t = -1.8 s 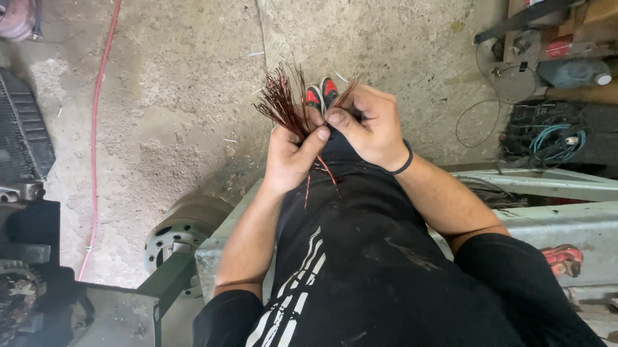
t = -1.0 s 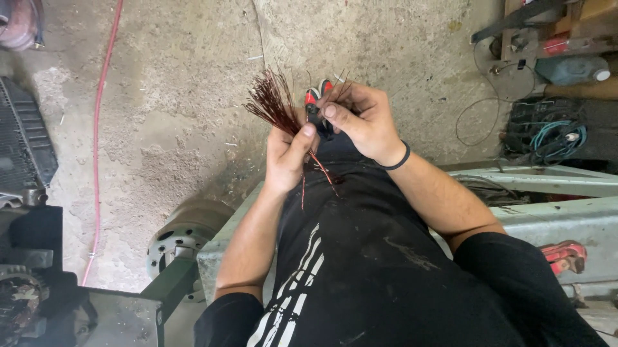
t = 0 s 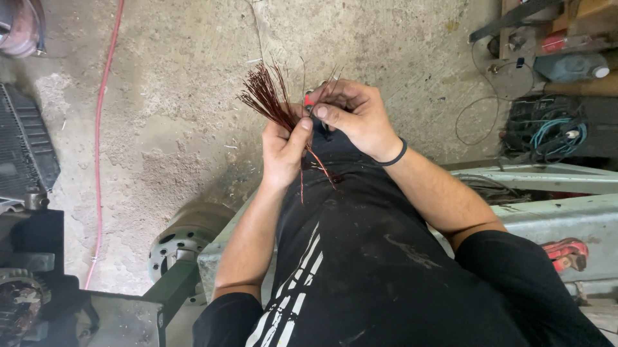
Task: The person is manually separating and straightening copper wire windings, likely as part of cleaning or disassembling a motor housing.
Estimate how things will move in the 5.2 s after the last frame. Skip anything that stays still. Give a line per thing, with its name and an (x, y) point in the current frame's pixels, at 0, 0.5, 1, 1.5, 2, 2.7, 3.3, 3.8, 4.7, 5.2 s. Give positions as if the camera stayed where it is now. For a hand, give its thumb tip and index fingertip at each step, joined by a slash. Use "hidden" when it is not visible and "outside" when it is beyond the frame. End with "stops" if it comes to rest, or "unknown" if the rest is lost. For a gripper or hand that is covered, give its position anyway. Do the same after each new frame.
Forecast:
bundle of copper winding wire: (291, 125) (291, 129) (302, 132) (290, 129) (301, 135) (299, 135) (294, 133) (296, 134) (294, 133) (301, 135)
left hand: (306, 119)/(308, 117) (304, 123)/(305, 118) (321, 128)/(319, 129) (303, 125)/(306, 124) (319, 132)/(319, 132) (312, 129)/(315, 125) (307, 126)/(310, 124) (310, 125)/(311, 125) (309, 125)/(310, 124) (317, 129)/(316, 128)
right hand: (315, 111)/(312, 94) (332, 115)/(326, 104) (312, 116)/(311, 110) (326, 111)/(323, 108) (312, 124)/(310, 114) (324, 113)/(323, 116) (322, 113)/(319, 114) (315, 114)/(315, 110) (319, 111)/(317, 109) (326, 114)/(322, 92)

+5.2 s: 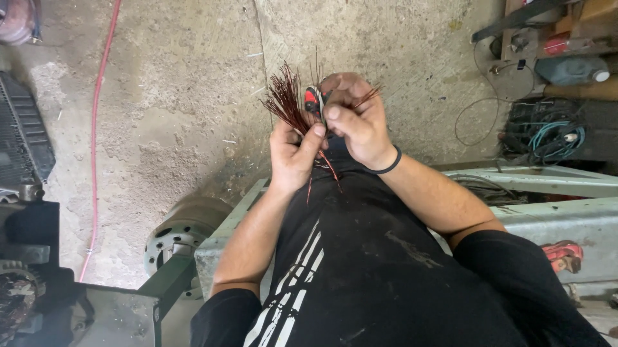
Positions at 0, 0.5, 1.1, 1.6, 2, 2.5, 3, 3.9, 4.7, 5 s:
bundle of copper winding wire: (303, 130) (305, 132) (302, 131) (284, 124) (287, 136) (281, 128) (286, 156) stops
left hand: (319, 124)/(319, 124) (321, 125)/(321, 124) (317, 127)/(319, 125) (291, 113)/(305, 118) (314, 128)/(312, 123) (312, 122)/(316, 110) (326, 158)/(327, 154) (327, 150)/(329, 152) (325, 150)/(332, 147) (329, 151)/(335, 149)
right hand: (330, 110)/(326, 87) (324, 97)/(321, 89) (331, 94)/(326, 99) (348, 105)/(340, 105) (352, 98)/(352, 99) (323, 112)/(324, 115) (336, 158)/(338, 162) (353, 157)/(352, 179) (356, 159)/(364, 136) (369, 150)/(372, 163)

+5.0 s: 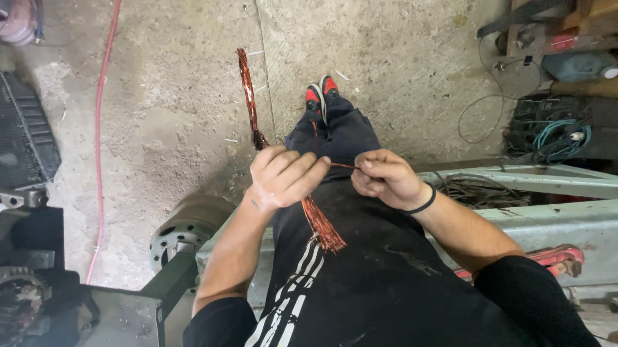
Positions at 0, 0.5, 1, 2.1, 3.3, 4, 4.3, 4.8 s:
bundle of copper winding wire: (281, 172) (281, 169) (277, 167) (265, 130) (288, 133) (287, 130) (284, 131) (287, 136)
left hand: (324, 167)/(330, 164) (320, 167)/(328, 160) (314, 166)/(322, 160) (259, 117)/(283, 129) (303, 127)/(306, 130) (296, 125)/(301, 124) (289, 126)/(285, 116) (299, 127)/(297, 126)
right hand: (365, 162)/(369, 175) (365, 162)/(370, 180) (362, 163)/(366, 182) (342, 161)/(338, 175) (311, 113)/(312, 110) (311, 119)/(308, 109) (310, 118)/(306, 110) (293, 122)/(294, 111)

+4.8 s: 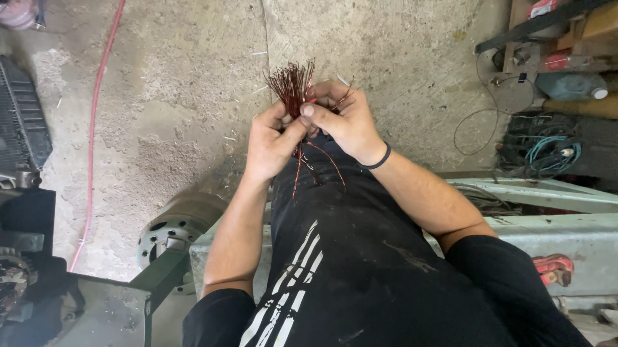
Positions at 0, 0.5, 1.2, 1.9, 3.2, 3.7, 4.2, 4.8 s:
bundle of copper winding wire: (296, 123) (292, 122) (283, 121) (287, 122) (284, 123) (282, 123) (277, 125) (283, 130)
left hand: (309, 115)/(307, 114) (299, 114)/(300, 112) (290, 113)/(289, 119) (295, 117)/(293, 113) (290, 117)/(285, 109) (287, 114)/(285, 108) (283, 118)/(283, 114) (293, 122)/(291, 117)
right hand: (304, 110)/(305, 99) (308, 104)/(311, 106) (331, 119)/(313, 69) (301, 106)/(297, 91) (297, 118)/(298, 112) (302, 105)/(303, 102) (314, 122)/(310, 107) (300, 109)/(299, 111)

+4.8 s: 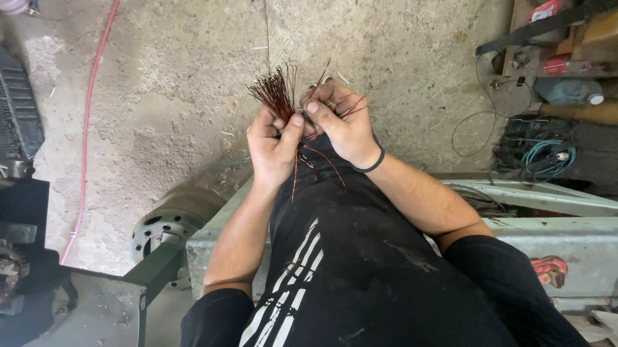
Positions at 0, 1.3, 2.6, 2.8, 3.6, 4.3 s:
bundle of copper winding wire: (289, 123) (290, 122) (279, 133) (291, 129) (300, 155) (293, 149)
left hand: (300, 116)/(297, 111) (294, 117)/(294, 114) (307, 126)/(311, 120) (320, 127)/(324, 122) (337, 162)/(336, 161) (334, 148)/(332, 154)
right hand: (307, 103)/(306, 105) (305, 108)/(302, 87) (329, 138)/(349, 124) (329, 116)/(330, 120) (355, 163)/(355, 177) (362, 163)/(368, 167)

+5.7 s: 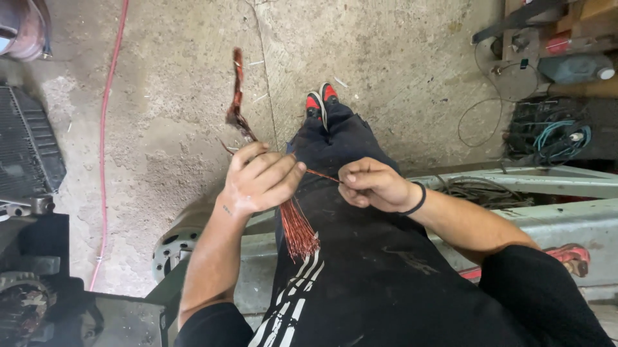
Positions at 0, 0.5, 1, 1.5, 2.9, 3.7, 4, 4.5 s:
bundle of copper winding wire: (268, 172) (261, 156) (267, 132) (306, 143) (295, 145) (289, 144) stops
left hand: (301, 163)/(303, 170) (292, 155)/(289, 144) (273, 127)/(279, 129) (317, 142)/(313, 139) (310, 141)/(317, 141) (306, 137)/(308, 137) (301, 134)/(304, 135) (301, 134)/(304, 130)
right hand: (346, 176)/(353, 190) (341, 171)/(344, 186) (334, 156)/(328, 160) (312, 131)/(318, 132) (363, 64)/(341, 67) (309, 119)/(298, 103) (304, 117)/(307, 115) (326, 111)/(327, 117)

